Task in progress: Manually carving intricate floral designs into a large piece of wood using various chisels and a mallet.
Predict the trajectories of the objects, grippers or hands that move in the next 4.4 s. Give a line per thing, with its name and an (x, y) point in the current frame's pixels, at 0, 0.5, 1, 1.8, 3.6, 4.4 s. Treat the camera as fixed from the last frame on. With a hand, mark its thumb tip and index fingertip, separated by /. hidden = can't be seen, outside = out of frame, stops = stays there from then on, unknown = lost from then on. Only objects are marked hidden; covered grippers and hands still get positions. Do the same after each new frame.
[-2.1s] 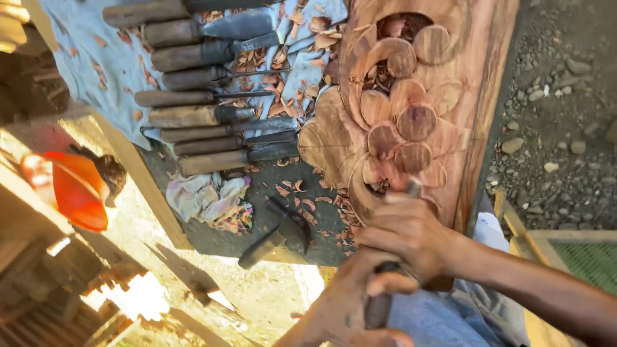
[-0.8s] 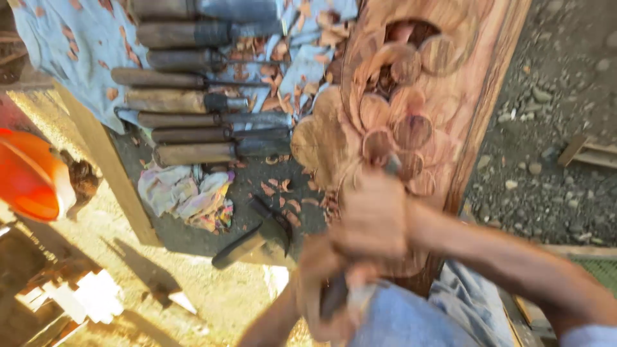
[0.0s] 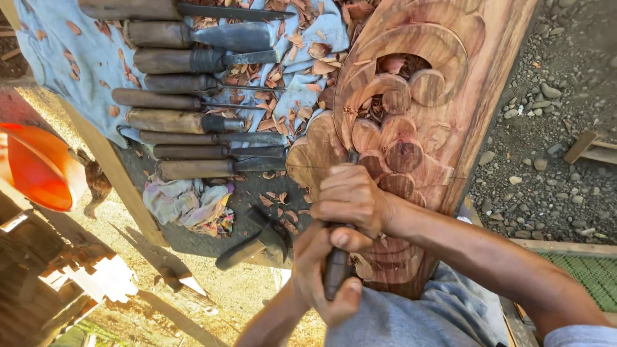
dark wooden-handled gouge: (343, 231) (353, 282) (481, 224) (389, 171) hidden (316, 273)
black-handled claw hammer: (256, 243) (256, 243) (249, 255) (233, 266) (387, 292) (265, 255)
left hand: (350, 279)/(351, 238) (308, 326)/(330, 270) (263, 265)/(248, 256) (229, 298)/(212, 272) (336, 305)/(367, 322) (306, 310)/(304, 288)
right hand: (335, 237)/(322, 217) (345, 306)/(342, 251) (416, 202)/(435, 200) (354, 167)/(368, 158) (396, 173)/(392, 169) (302, 314)/(315, 273)

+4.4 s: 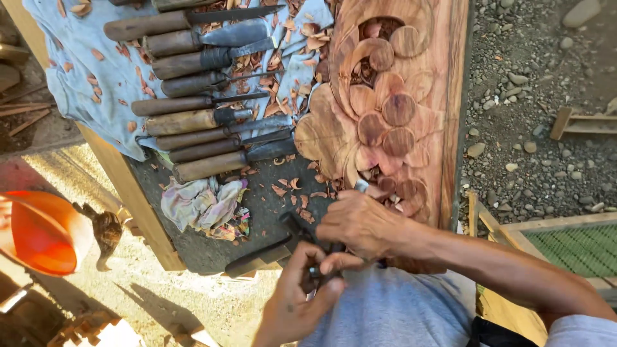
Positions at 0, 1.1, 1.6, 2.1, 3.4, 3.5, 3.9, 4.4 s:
dark wooden-handled gouge: (335, 239) (365, 159) (361, 151) (352, 142) (361, 155) (360, 156) (339, 151) (352, 160)
left hand: (330, 281)/(325, 260) (379, 196)/(378, 190) (378, 192)/(379, 184) (372, 192)/(372, 186) (370, 187)/(374, 177) (371, 189)/(375, 179) (343, 177)/(345, 168) (368, 200)/(369, 198)
right hand: (327, 276)/(335, 239) (354, 194)/(359, 192) (351, 189)/(362, 185) (347, 182)/(355, 182) (353, 173)/(349, 186) (354, 175)/(349, 186) (349, 174)/(340, 182) (351, 185)/(344, 187)

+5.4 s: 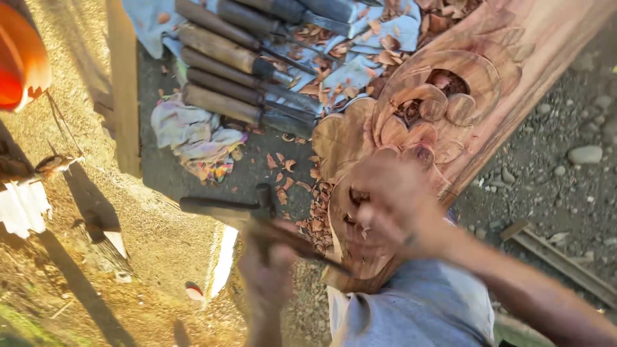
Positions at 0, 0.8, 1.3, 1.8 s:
dark wooden-handled gouge: (297, 245) (258, 56) outside hidden
left hand: (291, 248)/(294, 231) (202, 56)/(188, 62) (241, 50)/(238, 45) outside

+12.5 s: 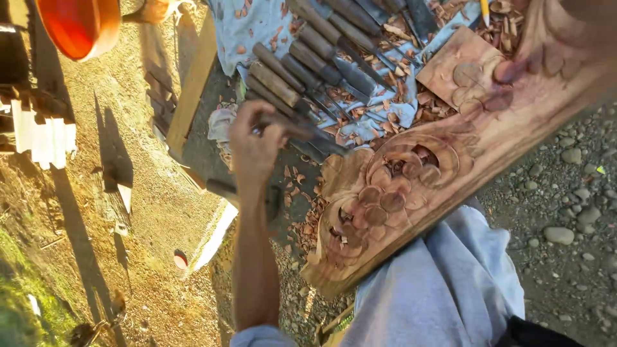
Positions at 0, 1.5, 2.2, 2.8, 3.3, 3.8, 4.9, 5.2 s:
dark-handled chisel with shiny tip: (294, 130) (337, 189) (336, 184) (324, 191) (335, 185) (329, 171) (332, 190) (334, 188)
left hand: (273, 124)/(268, 111) (337, 205)/(341, 204) (329, 191)/(327, 190) (324, 197)/(328, 191) (330, 201)/(331, 200) (328, 175)/(327, 177) (332, 204)/(334, 202) (331, 204)/(331, 203)

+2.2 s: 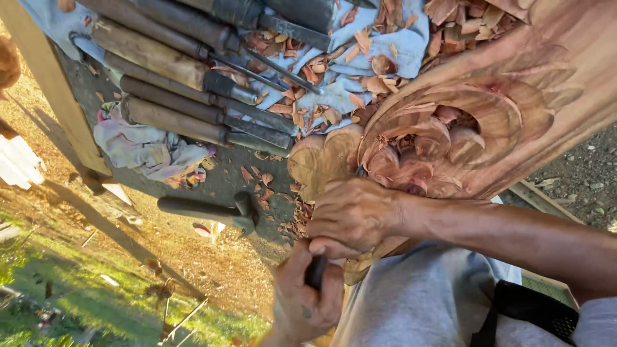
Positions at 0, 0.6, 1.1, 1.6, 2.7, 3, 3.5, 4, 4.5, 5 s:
dark-handled chisel with shiny tip: (331, 241) (315, 267) (332, 232) (315, 226) (330, 242) (332, 237) (325, 237) (316, 185) (318, 239) (321, 242)
left hand: (324, 258)/(321, 258) (318, 280)/(321, 268) (331, 260)/(333, 255) (313, 241)/(314, 239) (335, 266)/(337, 262) (334, 261)/(333, 260) (323, 262)/(321, 261) (320, 208)/(324, 209) (331, 274)/(325, 242) (320, 268)/(306, 229)
right hand: (313, 249)/(328, 234) (308, 303)/(299, 249) (316, 267)/(329, 243) (303, 246)/(322, 227) (312, 269)/(323, 249) (312, 260)/(326, 244) (305, 254)/(324, 238) (319, 199)/(325, 184) (319, 247)/(321, 214) (304, 272)/(324, 248)

